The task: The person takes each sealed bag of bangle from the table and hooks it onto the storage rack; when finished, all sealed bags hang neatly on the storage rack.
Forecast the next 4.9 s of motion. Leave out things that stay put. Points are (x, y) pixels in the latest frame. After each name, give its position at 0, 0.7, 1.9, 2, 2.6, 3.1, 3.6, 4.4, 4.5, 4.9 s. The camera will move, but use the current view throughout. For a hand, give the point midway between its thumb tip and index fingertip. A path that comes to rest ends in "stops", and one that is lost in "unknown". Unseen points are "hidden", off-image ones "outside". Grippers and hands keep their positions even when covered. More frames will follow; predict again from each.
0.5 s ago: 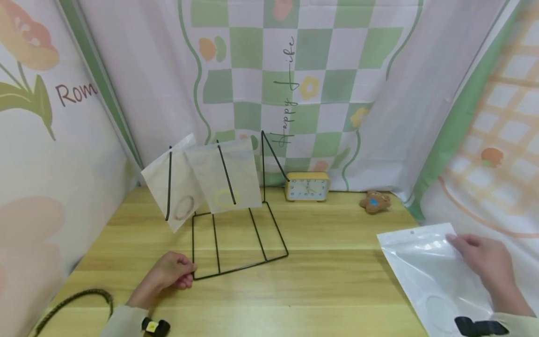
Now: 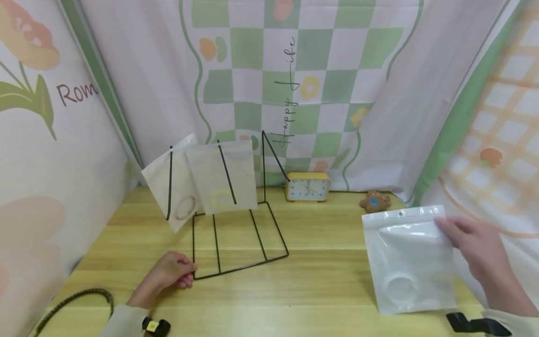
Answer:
white sealed bag with bangle: (410, 261) (363, 218) (299, 216) (296, 214) (288, 211) (283, 205) (278, 193) (271, 181) (271, 180) (269, 175)
right hand: (445, 223) (404, 191) (337, 181) (335, 179) (326, 176) (320, 172) (314, 162) (307, 150) (307, 149) (304, 144)

